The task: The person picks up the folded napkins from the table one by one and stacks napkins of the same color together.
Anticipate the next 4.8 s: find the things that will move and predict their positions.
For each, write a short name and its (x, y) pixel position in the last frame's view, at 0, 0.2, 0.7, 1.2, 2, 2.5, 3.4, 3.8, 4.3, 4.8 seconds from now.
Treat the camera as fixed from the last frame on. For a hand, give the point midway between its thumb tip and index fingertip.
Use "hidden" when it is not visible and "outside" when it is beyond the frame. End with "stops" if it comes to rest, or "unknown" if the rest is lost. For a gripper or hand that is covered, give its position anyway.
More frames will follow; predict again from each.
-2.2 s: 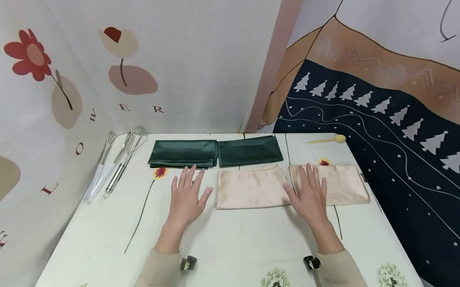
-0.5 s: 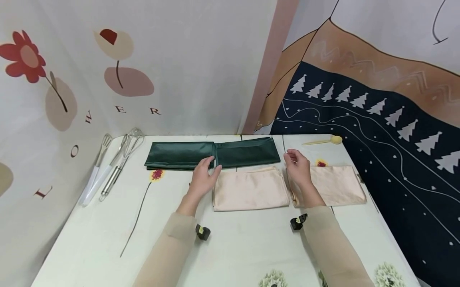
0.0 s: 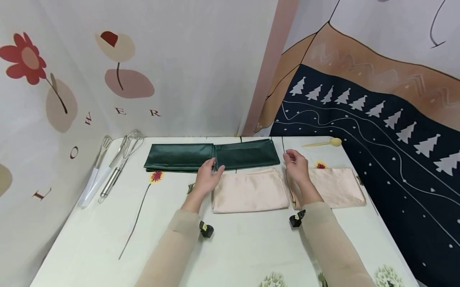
left hand: (213, 161) (214, 162) (216, 158) (214, 158) (218, 155) (227, 152) (222, 153) (219, 154) (220, 152) (222, 148)
right hand: (280, 152) (277, 152) (273, 153) (271, 155) (271, 154) (271, 159) (268, 156) (269, 154) (270, 152) (272, 148)

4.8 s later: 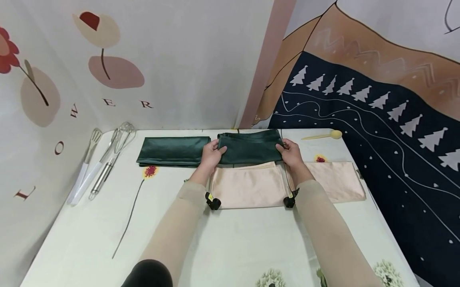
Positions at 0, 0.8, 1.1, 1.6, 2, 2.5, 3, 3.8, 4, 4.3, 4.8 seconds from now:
folded dark green napkin: (249, 147) (250, 143) (249, 142) (249, 138) (247, 136) (241, 137) (232, 138) (219, 139) (216, 139) (209, 140) (200, 141)
left hand: (219, 143) (217, 137) (215, 136) (215, 132) (212, 130) (204, 130) (196, 130) (181, 131) (177, 131) (171, 132) (162, 132)
right hand: (271, 142) (272, 138) (271, 136) (273, 133) (271, 131) (263, 132) (256, 134) (243, 135) (241, 135) (234, 136) (226, 138)

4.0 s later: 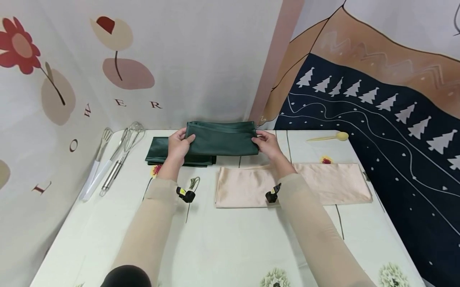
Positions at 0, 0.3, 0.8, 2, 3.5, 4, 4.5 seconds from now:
folded dark green napkin: (222, 139) (216, 139) (207, 141) (186, 144) (181, 149) stops
left hand: (185, 131) (179, 131) (171, 132) (151, 134) (144, 143) (141, 140) (156, 140)
right hand: (247, 136) (240, 136) (232, 138) (213, 140) (204, 148) (210, 147) (222, 144)

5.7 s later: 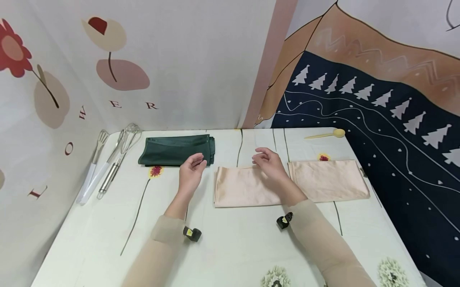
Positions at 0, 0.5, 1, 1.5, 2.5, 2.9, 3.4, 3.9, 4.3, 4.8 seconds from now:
left hand: (197, 158) (203, 166) (207, 171) (207, 175) (210, 180) (210, 182) (214, 178) (210, 180) (214, 183) (215, 183)
right hand: (248, 153) (262, 159) (275, 163) (283, 170) (276, 175) (271, 177) (269, 176) (270, 175) (270, 176) (276, 175)

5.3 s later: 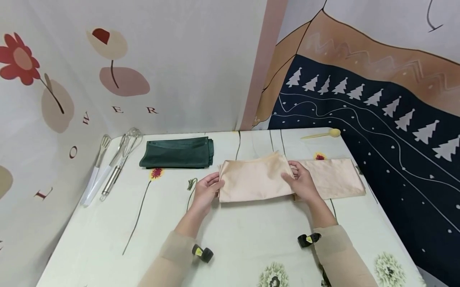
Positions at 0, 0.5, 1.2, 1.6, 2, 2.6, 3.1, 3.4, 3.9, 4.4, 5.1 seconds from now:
folded peach satin napkin: (257, 179) (266, 173) (286, 173) (294, 175) (302, 176) (314, 177) (323, 178) (326, 180) (330, 176) (326, 178) (327, 179)
left hand: (216, 177) (227, 171) (248, 173) (255, 174) (264, 175) (276, 178) (285, 180) (288, 182) (292, 177) (290, 178) (286, 178)
right hand: (278, 168) (290, 162) (308, 162) (315, 162) (324, 163) (336, 164) (346, 166) (349, 167) (354, 163) (349, 168) (356, 175)

